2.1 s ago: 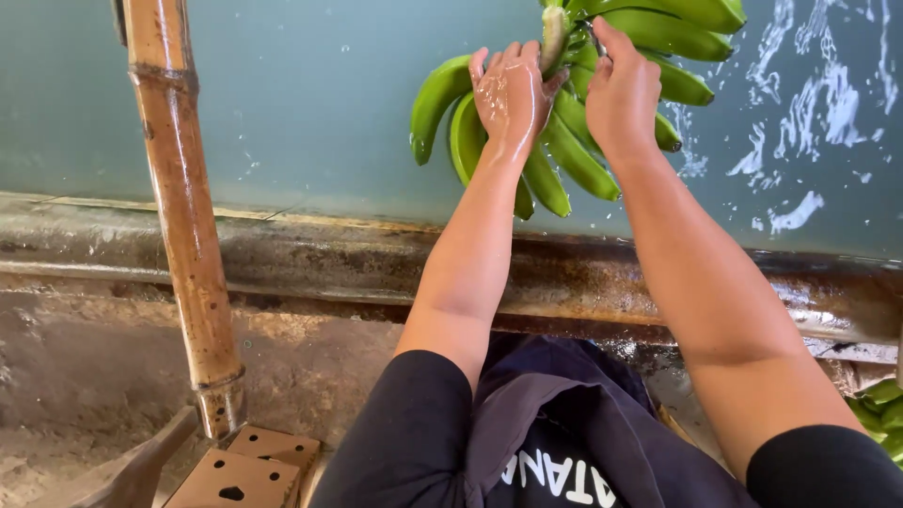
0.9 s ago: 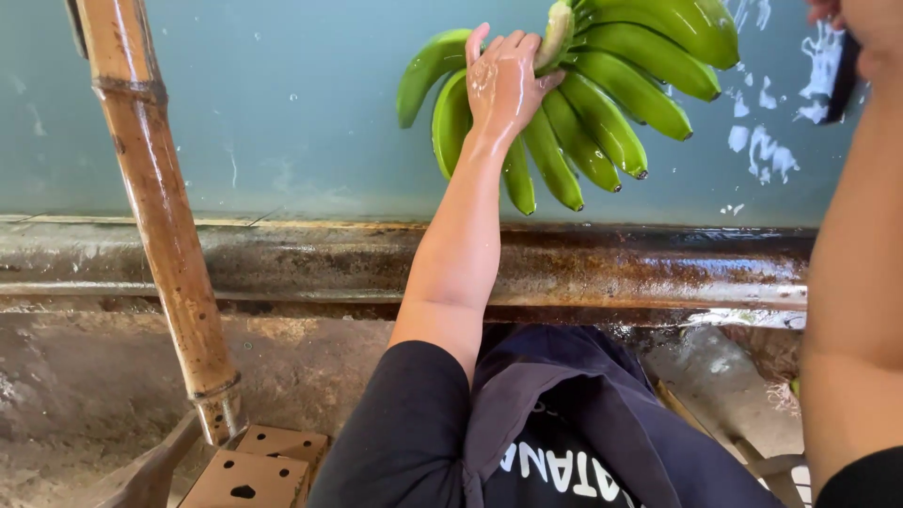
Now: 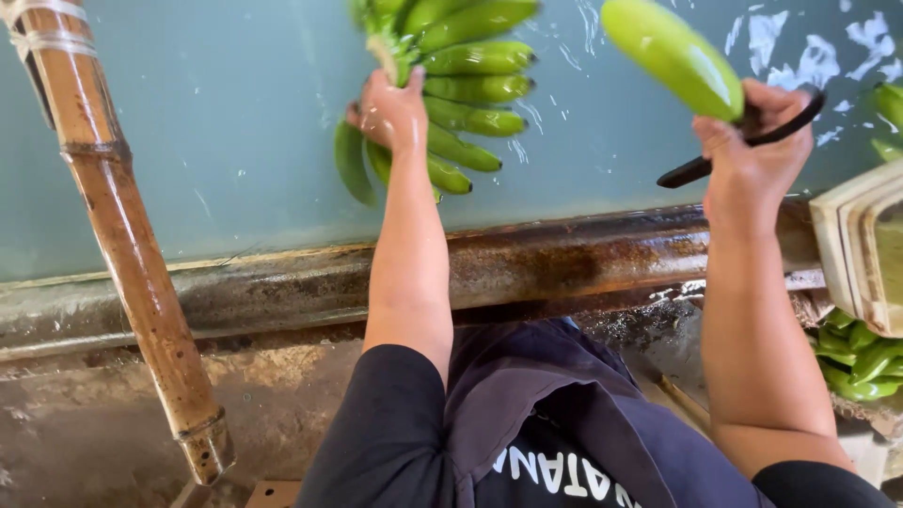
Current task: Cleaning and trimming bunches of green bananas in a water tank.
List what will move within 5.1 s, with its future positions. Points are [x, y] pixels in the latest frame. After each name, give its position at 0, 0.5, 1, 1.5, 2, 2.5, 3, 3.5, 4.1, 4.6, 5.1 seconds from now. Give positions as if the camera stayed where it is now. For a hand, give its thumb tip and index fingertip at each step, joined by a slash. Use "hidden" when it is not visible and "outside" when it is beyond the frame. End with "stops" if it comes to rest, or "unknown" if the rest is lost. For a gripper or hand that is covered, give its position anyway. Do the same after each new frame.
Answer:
curved black knife: [748, 141] [700, 284] [807, 429] [828, 491] [804, 463] [696, 429] [708, 427] [887, 344] [651, 32] [623, 110] [684, 211]
large green banana bunch: [437, 92] [330, 100] [249, 181] outside stops
single green banana: [674, 59] [629, 194] [773, 352] [820, 439] [828, 434] [747, 421] [767, 418] [901, 389] stops
green banana bunch: hidden hidden outside outside outside outside outside outside outside [615, 63] [550, 89]
left hand: [423, 72]/[393, 80] [316, 122]/[315, 133] [234, 194]/[220, 189] [389, 185]/[382, 174] [399, 205]/[399, 195] [410, 206]/[408, 199] [423, 210]/[422, 205] [467, 215]/[460, 216] [476, 212]/[470, 217] [504, 172]/[493, 161] [538, 131]/[532, 89]
right hand: [701, 115]/[737, 98] [679, 242]/[698, 245] [776, 392]/[819, 400] [811, 457]/[832, 478] [798, 439]/[807, 459] [712, 419]/[719, 423] [719, 413]/[724, 413] [856, 322]/[834, 298] [633, 46]/[650, 22] [619, 119]/[619, 95] [666, 200]/[664, 180]

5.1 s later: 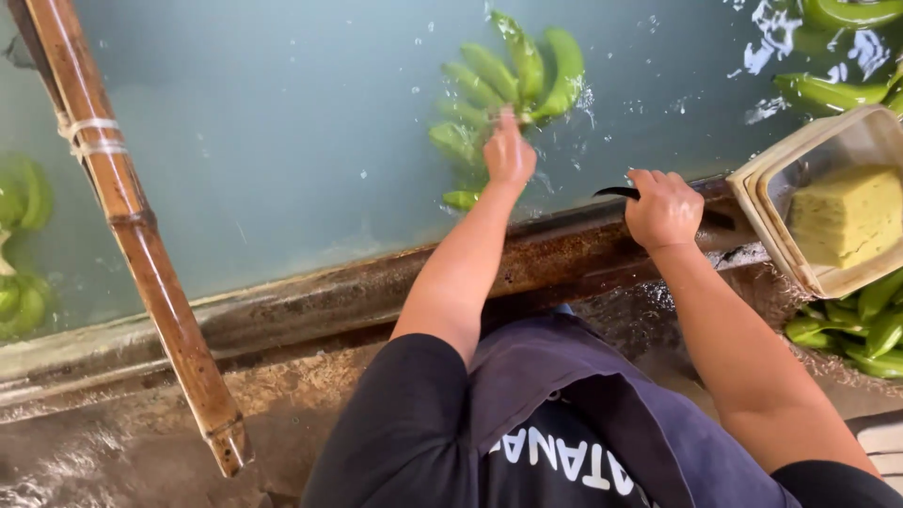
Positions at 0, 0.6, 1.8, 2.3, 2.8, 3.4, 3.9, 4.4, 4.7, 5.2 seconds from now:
curved black knife: [656, 202] [669, 207] [644, 111] outside [686, 9] [592, 99] [565, 129] [569, 102] [561, 104] [591, 89]
green banana bunch: [508, 106] [449, 117] [109, 236] [109, 236] [109, 236] [109, 236] [109, 236] [109, 236] [109, 236] hidden
large green banana bunch: [854, 14] [854, 14] [854, 14] outside outside [599, 39] [528, 117] [515, 125] [519, 122] [520, 119]
left hand: [514, 141]/[503, 103] [383, 123]/[420, 117] [414, 198]/[387, 186] [448, 212]/[434, 208] [469, 199]/[458, 198] [479, 154]/[454, 149] [474, 118]/[439, 116] [455, 119]/[436, 109] [456, 115]/[445, 95] [454, 111]/[438, 95]
right hand: [638, 193]/[633, 174] [652, 196]/[644, 185] [628, 95]/[628, 92] [760, 2]/outside [688, 20]/[693, 7] [584, 106]/[591, 80] [556, 138]/[569, 131] [518, 103]/[538, 104] [502, 113]/[521, 110] [538, 128]/[547, 132]

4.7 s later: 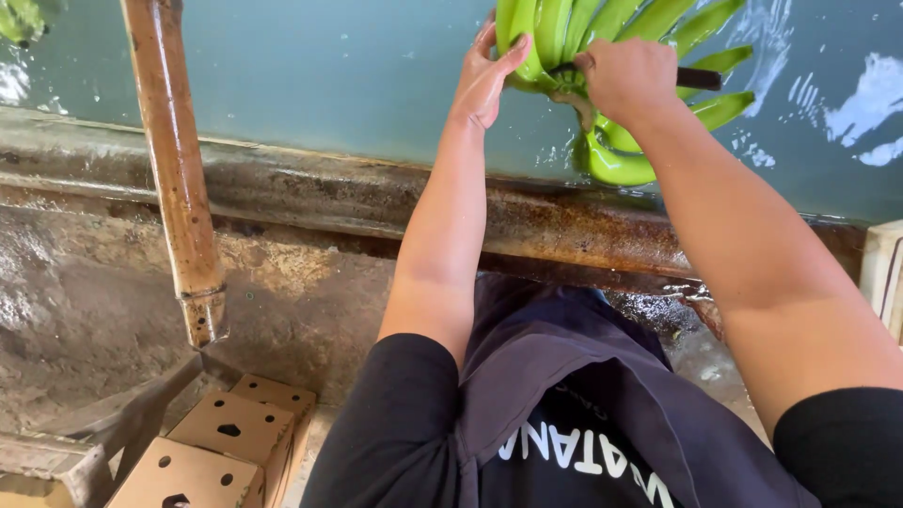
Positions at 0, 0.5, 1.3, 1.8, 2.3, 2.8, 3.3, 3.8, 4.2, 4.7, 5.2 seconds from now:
curved black knife: [642, 75] [689, 67] [838, 450] [795, 499] [755, 449] [711, 394] [661, 331] [601, 119] [582, 51] outside outside
large green banana bunch: [614, 68] [619, 63] [660, 56] [568, 66] [529, 40] [492, 52] [502, 65] [470, 62] [481, 71] [445, 47] outside
single green banana: hidden hidden [764, 399] [849, 486] [834, 451] [825, 436] [893, 461] [893, 461] [893, 461] [893, 461] hidden
left hand: [525, 42]/[517, 15] [524, 36]/[508, 13] [537, 151]/[587, 74] [512, 113]/[518, 68] [442, 1]/[457, 7] [419, 48]/[428, 40] [450, 58]/[468, 39] [420, 43]/[457, 43] [460, 36]/[477, 54] [447, 42]/[429, 56] [423, 150]/[399, 123]
right hand: [576, 59]/[596, 65] [613, 90]/[617, 100] [814, 430]/[802, 411] outside/[841, 499] [807, 401]/[810, 384] [777, 432]/[778, 421] [646, 349]/[650, 335] [596, 113]/[575, 65] [591, 65]/[565, 7] [874, 109]/[898, 98] [855, 128]/[888, 92]

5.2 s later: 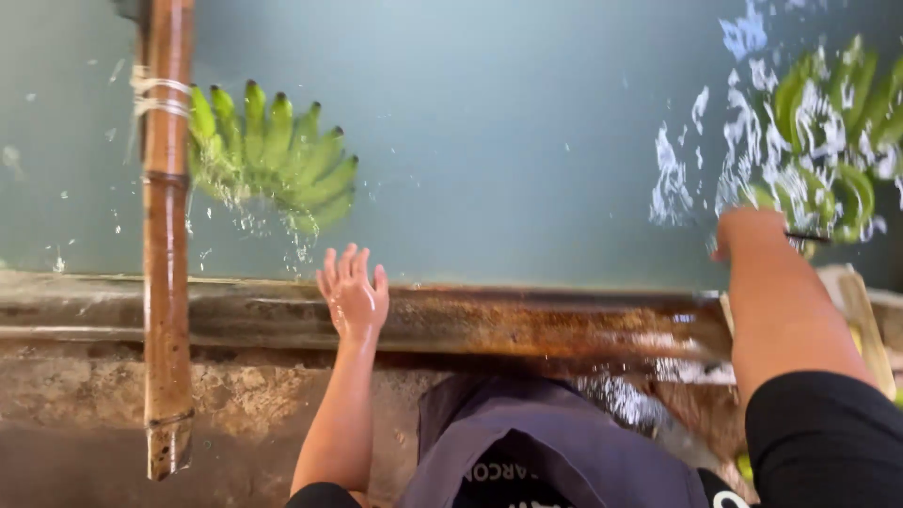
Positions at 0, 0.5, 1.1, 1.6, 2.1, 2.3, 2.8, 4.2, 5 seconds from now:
curved black knife: [783, 233] [737, 216] [570, 201] [611, 247] [655, 294] [663, 298] [667, 301] [663, 294] [666, 290]
small green banana bunch: [797, 205] [754, 247] [607, 256] [545, 183] [504, 164] [500, 156] [517, 168] [499, 164] [473, 169]
left hand: [380, 271]/[362, 250] [375, 278]/[372, 274] [376, 281]/[376, 284] [400, 255]/[396, 254] [492, 188]/[510, 175] [489, 182]/[497, 180] [490, 149]/[492, 153] [490, 150]/[485, 161] [467, 184]/[464, 192]
right hand: [714, 260]/[731, 235] [677, 228]/[690, 211] [559, 216]/[575, 213] [594, 252]/[605, 238] [635, 279]/[640, 270] [643, 283]/[647, 279] [651, 288]/[652, 283] [651, 286]/[651, 283] [646, 277]/[652, 278]

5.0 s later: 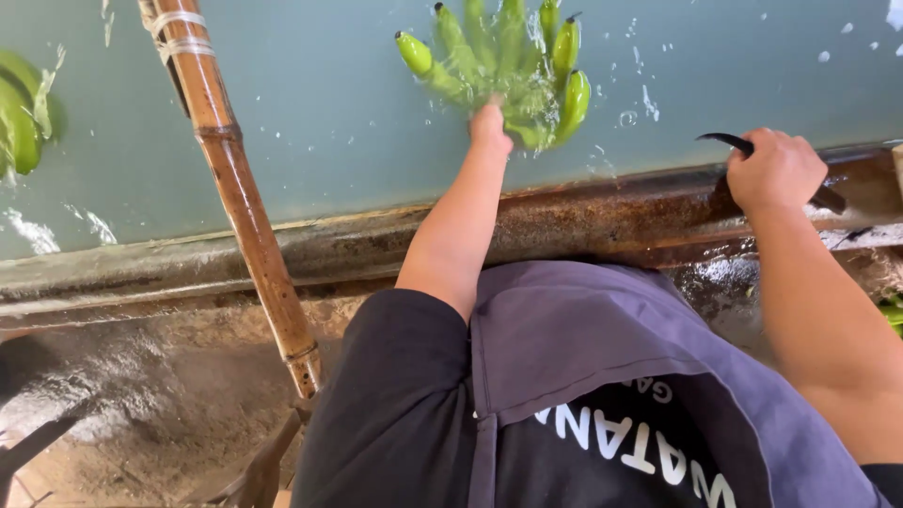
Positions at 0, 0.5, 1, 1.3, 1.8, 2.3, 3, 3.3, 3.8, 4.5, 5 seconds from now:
curved black knife: [769, 162] [637, 42] [728, 101] [684, 147] [663, 144] [823, 280] [806, 314] [794, 331] [806, 313] [799, 317] [651, 188]
small green banana bunch: [505, 71] [507, 71] [508, 81] [491, 93] [486, 89] [470, 77] [469, 63] [490, 67] [507, 87] [496, 89] [495, 79]
left hand: [502, 91]/[501, 100] [504, 93]/[484, 81] [495, 107]/[502, 89] [475, 93]/[496, 82] [473, 94]/[489, 79] [476, 85]/[459, 92] [475, 82]/[471, 65] [479, 68]/[473, 55] [482, 77]/[484, 73] [449, 89]/[469, 78] [452, 89]/[473, 76]
right hand: [740, 152]/[748, 152] [604, 39]/[615, 48] [707, 69]/[692, 91] [655, 132]/[649, 132] [650, 137]/[647, 142] [811, 277]/[806, 289] [780, 312]/[790, 324] [771, 330]/[775, 341] [780, 312]/[783, 320] [777, 315]/[782, 320] [633, 189]/[602, 161]

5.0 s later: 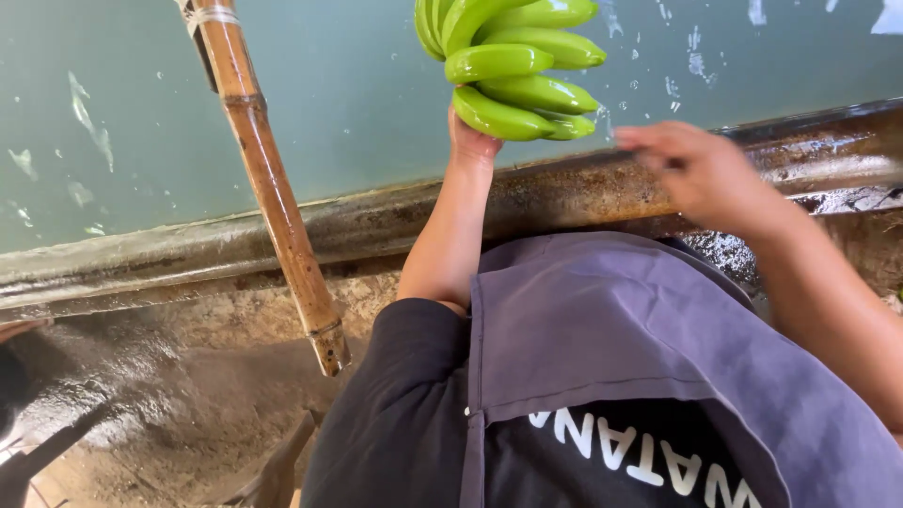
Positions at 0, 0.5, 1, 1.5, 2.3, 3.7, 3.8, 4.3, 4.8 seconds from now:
curved black knife: [674, 162] [602, 156] [647, 147] [667, 132] [695, 85] [614, 113] [609, 114] [601, 123] [720, 91]
small green banana bunch: [511, 63] [518, 53] [536, 44] [549, 42] [562, 61] [513, 61] [515, 62] [528, 73] [498, 64]
left hand: [467, 75]/[488, 61] [467, 60]/[497, 45] [472, 56]/[498, 38] [474, 67]/[501, 46] [484, 82]/[509, 58] [534, 87]/[517, 68] [539, 89]/[520, 66] [554, 109]/[544, 81] [508, 110]/[499, 82]
right hand: [655, 164]/[623, 136] [601, 140]/[561, 101] [624, 111]/[597, 83] [639, 100]/[617, 76] [680, 74]/[657, 23] [599, 82]/[590, 46] [594, 81]/[587, 49] [591, 93]/[587, 69] [681, 71]/[696, 55]

